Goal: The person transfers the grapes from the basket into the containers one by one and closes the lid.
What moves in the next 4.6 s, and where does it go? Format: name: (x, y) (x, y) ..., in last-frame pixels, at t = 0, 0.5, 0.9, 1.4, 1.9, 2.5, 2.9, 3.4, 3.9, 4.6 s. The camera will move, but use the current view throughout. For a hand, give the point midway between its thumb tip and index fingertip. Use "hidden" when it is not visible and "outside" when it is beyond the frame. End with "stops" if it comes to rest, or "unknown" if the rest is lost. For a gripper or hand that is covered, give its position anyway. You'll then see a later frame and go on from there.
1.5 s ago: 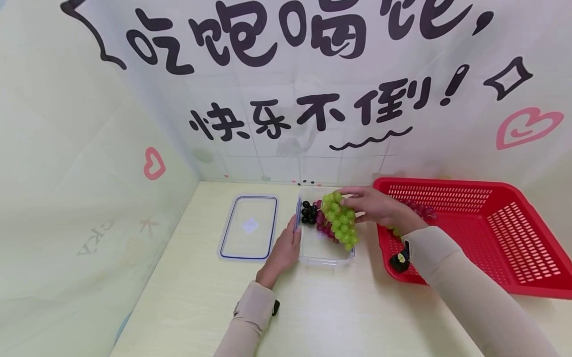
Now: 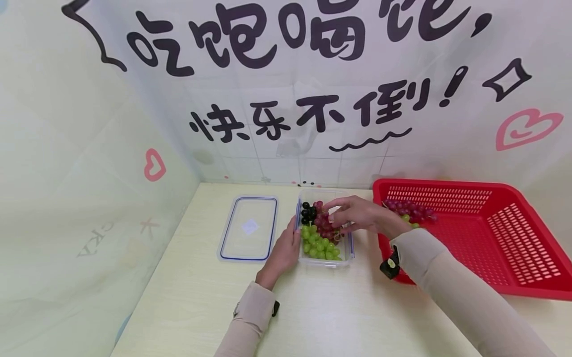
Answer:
bunch of green grapes: (408, 220) (408, 220) (408, 220) (408, 220) (408, 220) (408, 220) (408, 220) (414, 231) stops
right hand: (319, 214) (326, 210) (341, 198) (377, 189) (397, 195) (401, 220) (397, 224) (395, 226) (395, 230) (394, 231)

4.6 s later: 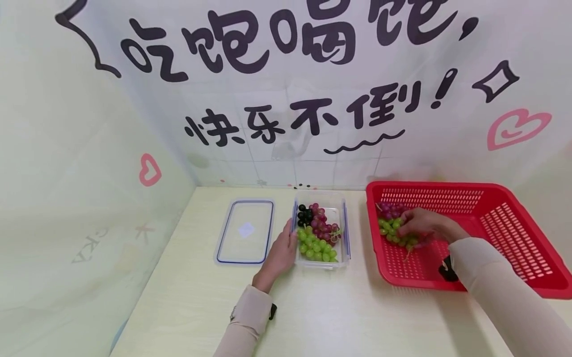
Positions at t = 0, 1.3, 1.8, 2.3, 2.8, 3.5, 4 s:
bunch of green grapes: (398, 232) (401, 211) (397, 204) (385, 199) (365, 195) (341, 191) (330, 200)
right hand: (389, 232) (394, 207) (390, 200) (379, 195) (358, 191) (336, 187) (326, 197)

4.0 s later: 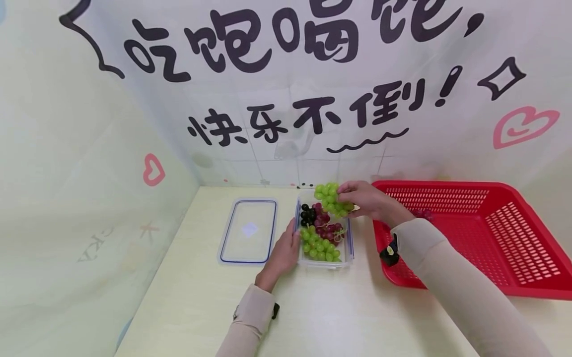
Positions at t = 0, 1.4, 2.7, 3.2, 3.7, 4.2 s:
bunch of green grapes: (333, 199) (323, 216) stops
right hand: (329, 196) (322, 206) (367, 184) (382, 186) (395, 190) (406, 193)

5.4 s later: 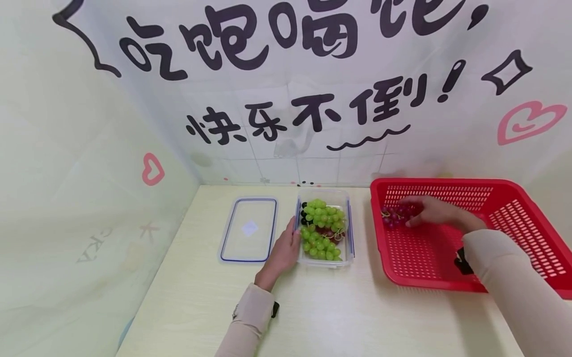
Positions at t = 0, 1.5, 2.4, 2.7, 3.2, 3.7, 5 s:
bunch of red grapes: (401, 213) (398, 218) (397, 217) (399, 216) (404, 212) (410, 202) (350, 182)
right hand: (391, 214) (387, 221) (387, 221) (389, 219) (392, 209) (396, 197) (337, 176)

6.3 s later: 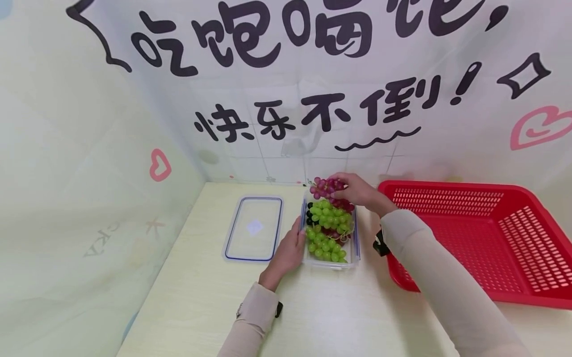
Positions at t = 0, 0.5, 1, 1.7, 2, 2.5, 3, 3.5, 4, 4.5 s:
bunch of red grapes: (330, 191) (328, 198) (326, 199) (327, 200) (328, 200) (330, 201) (335, 203) stops
left hand: (294, 221) (294, 221) (294, 221) (294, 221) (294, 222) (294, 222) (288, 219) (258, 210) (216, 203) (197, 211)
right hand: (320, 189) (323, 199) (327, 206) (327, 200) (327, 198) (329, 195) (330, 186) (315, 177) (295, 188) (279, 207)

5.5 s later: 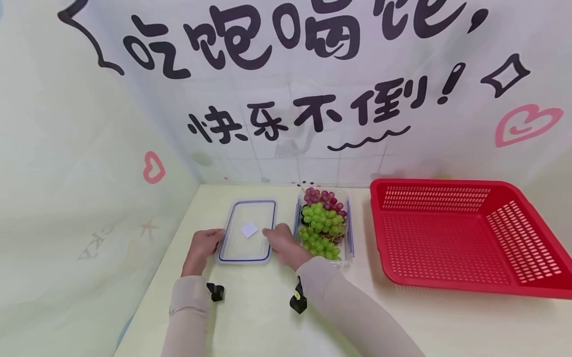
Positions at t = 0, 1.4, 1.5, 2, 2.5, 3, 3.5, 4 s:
clear lid with blue trim: (248, 231) (250, 214) (251, 213) (261, 204) (276, 191) (289, 177) (298, 170) (305, 173)
left hand: (216, 232) (215, 216) (217, 214) (226, 207) (238, 197) (250, 188) (258, 185) (266, 185)
right hand: (264, 228) (268, 215) (271, 212) (282, 202) (298, 192) (313, 183) (325, 182) (333, 184)

